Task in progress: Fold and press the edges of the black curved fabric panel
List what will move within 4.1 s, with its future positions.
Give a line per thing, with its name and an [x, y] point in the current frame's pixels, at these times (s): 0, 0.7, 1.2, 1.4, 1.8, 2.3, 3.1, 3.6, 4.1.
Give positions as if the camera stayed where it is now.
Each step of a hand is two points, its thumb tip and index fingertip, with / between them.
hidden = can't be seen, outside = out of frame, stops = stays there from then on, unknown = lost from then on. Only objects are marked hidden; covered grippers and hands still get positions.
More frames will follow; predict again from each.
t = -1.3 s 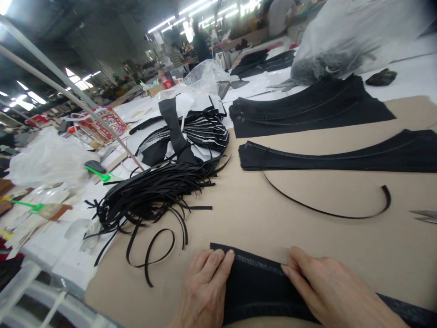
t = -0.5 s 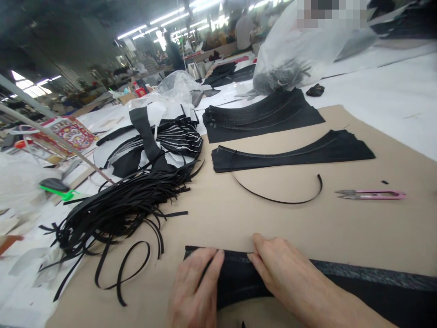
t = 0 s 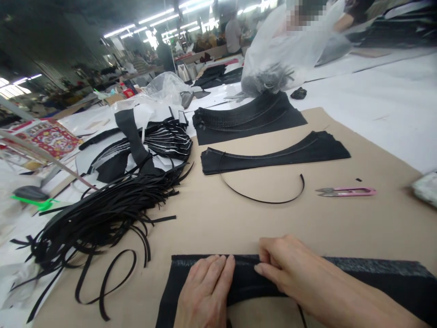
black curved fabric panel: [263, 276] [276, 275] [276, 276] [276, 277] [285, 277] [293, 277] [296, 276] [297, 276] [294, 275]
left hand: [222, 282]/[233, 259] [219, 278]/[240, 261] [225, 278]/[244, 261] [223, 276]/[244, 261] [257, 282]/[264, 258] [257, 280]/[269, 259] [256, 277]/[276, 263] unknown
right hand: [262, 263]/[267, 271] [276, 254]/[286, 272] [277, 253]/[281, 270] [278, 255]/[282, 270] [280, 256]/[285, 271] [326, 269]/[339, 286] [323, 255]/[337, 275] [324, 256]/[335, 276] [326, 258]/[328, 273]

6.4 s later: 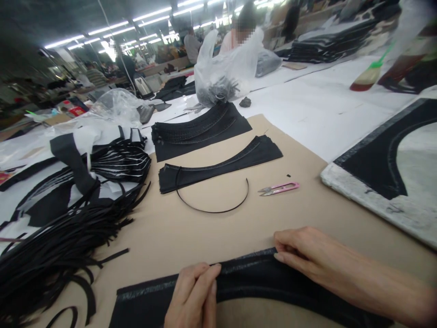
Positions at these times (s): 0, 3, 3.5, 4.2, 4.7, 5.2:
black curved fabric panel: [240, 278] [254, 274] [258, 273] [259, 267] [260, 267] [264, 266]
right hand: [277, 250]/[291, 265] [282, 243]/[289, 253] [285, 246]/[287, 240] [292, 234]/[302, 242] [299, 230]/[302, 238] [300, 232]/[308, 242]

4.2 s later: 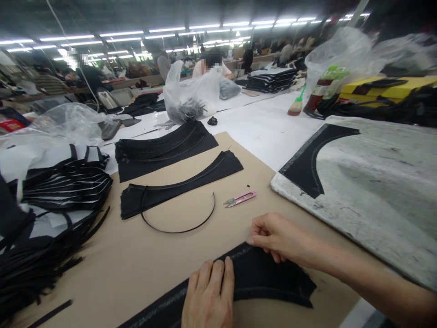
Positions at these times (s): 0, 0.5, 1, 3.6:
black curved fabric panel: [222, 281] [224, 281] [227, 278] [239, 274]
left hand: [221, 279]/[230, 260] [225, 273]/[233, 254] [228, 274]/[234, 254] unknown
right hand: [249, 240]/[257, 246] [255, 235]/[258, 242] [255, 237]/[261, 245] [271, 232]/[273, 239]

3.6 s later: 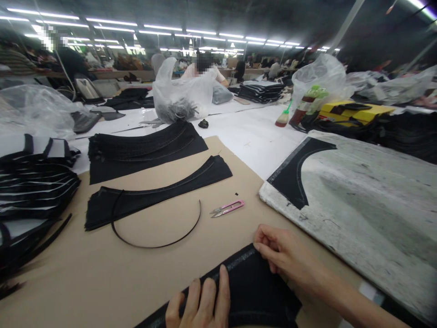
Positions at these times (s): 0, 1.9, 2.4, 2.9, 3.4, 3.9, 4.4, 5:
black curved fabric panel: [222, 296] outside outside outside outside outside outside outside

